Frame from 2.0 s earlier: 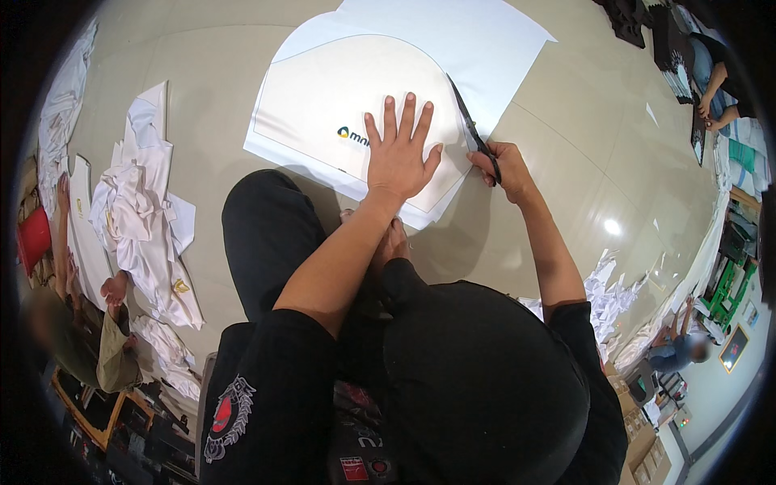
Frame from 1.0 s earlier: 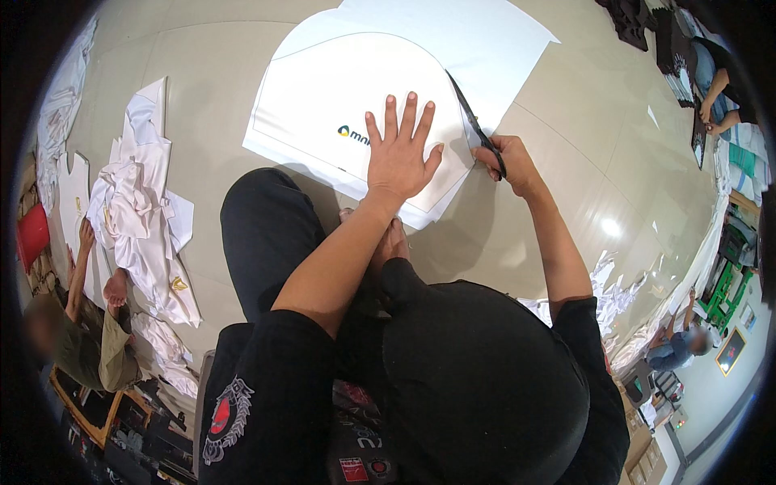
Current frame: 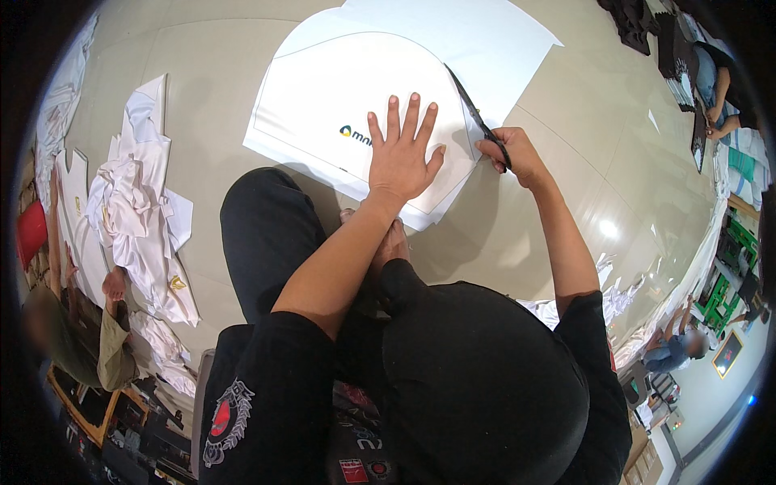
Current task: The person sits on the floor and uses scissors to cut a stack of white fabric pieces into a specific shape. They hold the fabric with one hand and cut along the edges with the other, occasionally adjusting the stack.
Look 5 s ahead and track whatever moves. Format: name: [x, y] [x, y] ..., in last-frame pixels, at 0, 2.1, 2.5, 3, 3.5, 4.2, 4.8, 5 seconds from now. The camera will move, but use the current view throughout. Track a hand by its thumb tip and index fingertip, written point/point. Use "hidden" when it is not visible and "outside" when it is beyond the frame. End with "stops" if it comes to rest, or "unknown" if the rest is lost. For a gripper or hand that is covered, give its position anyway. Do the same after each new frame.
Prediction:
black scissors: [477, 116] [469, 91] [473, 93] [468, 82] [468, 81] [467, 73] stops
right hand: [478, 145]/[487, 154] [475, 120]/[488, 128] [481, 122]/[498, 127] [475, 109]/[488, 117] [478, 110]/[493, 114] [479, 101]/[497, 105] [479, 96]/[496, 98] [482, 96]/[498, 97]

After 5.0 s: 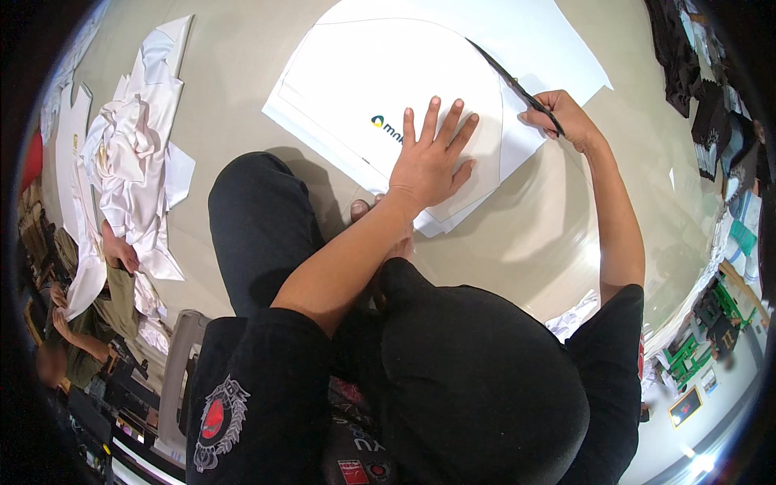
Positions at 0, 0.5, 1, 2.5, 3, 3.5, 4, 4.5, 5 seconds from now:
black scissors: [514, 85] [510, 73] [508, 72] [502, 53] [495, 47] [494, 47] [487, 38] [485, 38] [481, 34]
right hand: [522, 116]/[537, 121] [518, 104]/[533, 109] [518, 104]/[535, 107] [521, 85]/[540, 86] [512, 77]/[531, 76] [514, 78]/[533, 76] [509, 68]/[530, 63] stops

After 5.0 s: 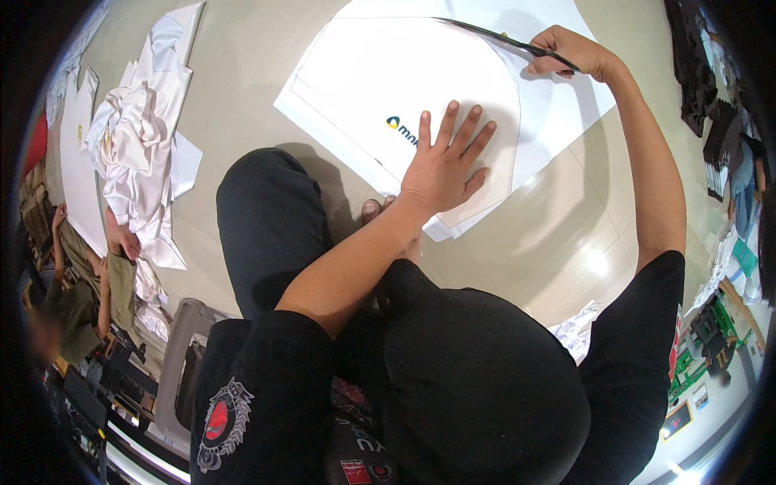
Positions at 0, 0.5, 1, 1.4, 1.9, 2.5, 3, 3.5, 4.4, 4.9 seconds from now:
black scissors: [504, 39] [497, 34] [496, 32] [486, 26] [487, 26] [473, 22] [476, 22] [461, 19] [450, 18] [450, 19]
right hand: [529, 70]/[548, 68] [522, 65]/[540, 62] [526, 63]/[543, 56] [515, 57]/[534, 51] [520, 59]/[535, 50] [507, 55]/[523, 45] [512, 55]/[524, 46] [496, 52]/[510, 43] [484, 50]/[501, 41] [484, 49]/[501, 42]

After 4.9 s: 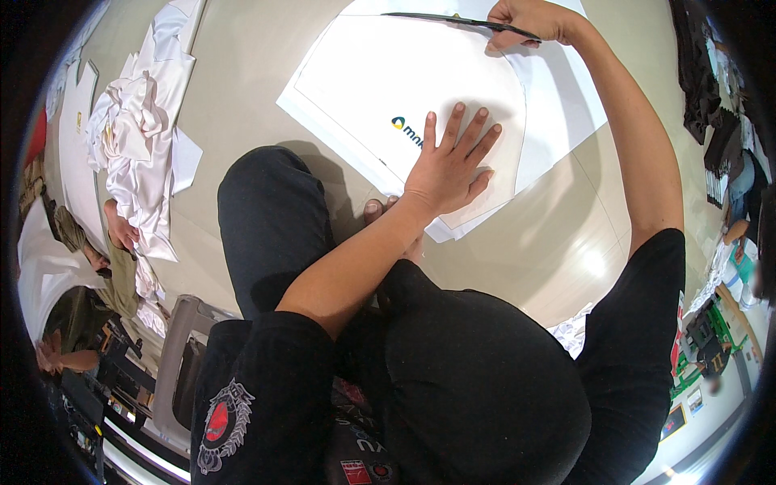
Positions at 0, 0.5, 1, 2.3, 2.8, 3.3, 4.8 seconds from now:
black scissors: [458, 19] [444, 18] [438, 20] [426, 18] [422, 18] [415, 18] [469, 6]
white fabric offcut: [554, 61] [554, 61] [554, 61] [554, 61] [554, 61] [554, 61] [582, 54]
right hand: [491, 51]/[508, 44] [479, 50]/[495, 44] [472, 49]/[491, 43] [459, 45]/[479, 40] [458, 44]/[474, 40] [451, 44]/[468, 40] outside

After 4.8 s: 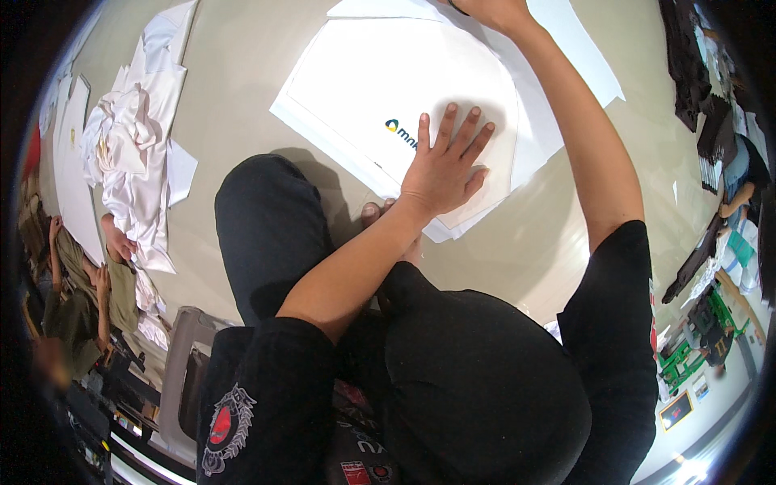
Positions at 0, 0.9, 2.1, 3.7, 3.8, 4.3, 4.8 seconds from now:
black scissors: [456, 6] [544, 278] [517, 293] stops
white fabric stack with logo: [406, 114] [414, 112] [410, 103] [414, 114] [415, 115] [481, 42] outside
white fabric offcut: [570, 48] [539, 281] [531, 304] stops
left hand: [483, 171]/[488, 128] [473, 156]/[479, 112] [469, 85]/[485, 49] [467, 51]/[465, 38] [467, 50]/[464, 37] [417, 5]/[400, 4] [385, 56]/[375, 66]
right hand: outside [527, 269]/[541, 274] [492, 289]/[493, 301] [484, 180]/[494, 180] [486, 179]/[495, 180] outside [460, 78]/[459, 86]

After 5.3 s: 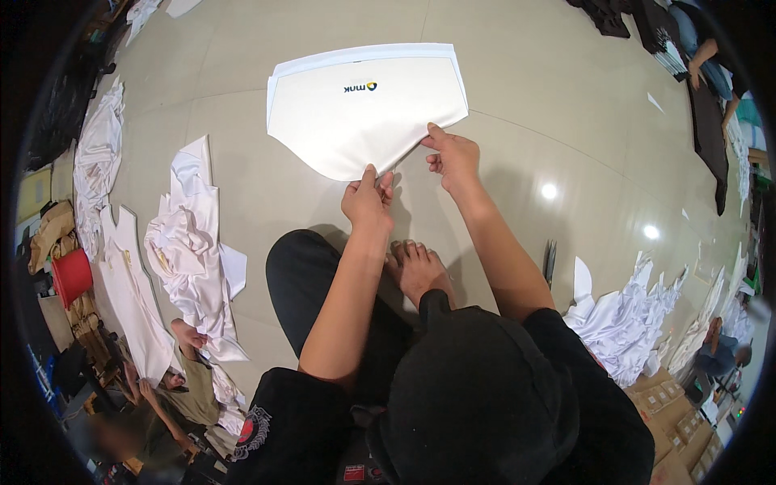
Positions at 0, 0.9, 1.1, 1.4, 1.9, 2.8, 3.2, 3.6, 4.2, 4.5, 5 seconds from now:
black scissors: [549, 269] [549, 269] [549, 269] [549, 269] [549, 269] [549, 272] [549, 278] [547, 282] [545, 283] [542, 285] [503, 253]
white fabric stack with logo: [364, 105] [365, 126] [363, 136] [361, 149] stops
left hand: [369, 166]/[367, 178] [372, 189]/[371, 196] [365, 204]/[364, 210] [392, 232]/[386, 226] [440, 177]/[441, 149] [446, 187]/[451, 163] [446, 189]/[455, 167] [427, 170]/[413, 142] [322, 130]/[282, 125] [318, 130]/[273, 131] [392, 141]/[360, 110]
right hand: [430, 125]/[427, 139] [446, 125]/[448, 134] [452, 141]/[454, 148] [459, 173]/[468, 172] [517, 243]/[525, 235] [540, 269]/[548, 262] [543, 285]/[555, 280] [530, 310]/[548, 302] [532, 313]/[544, 305] [528, 308]/[530, 308] [493, 274]/[497, 287]

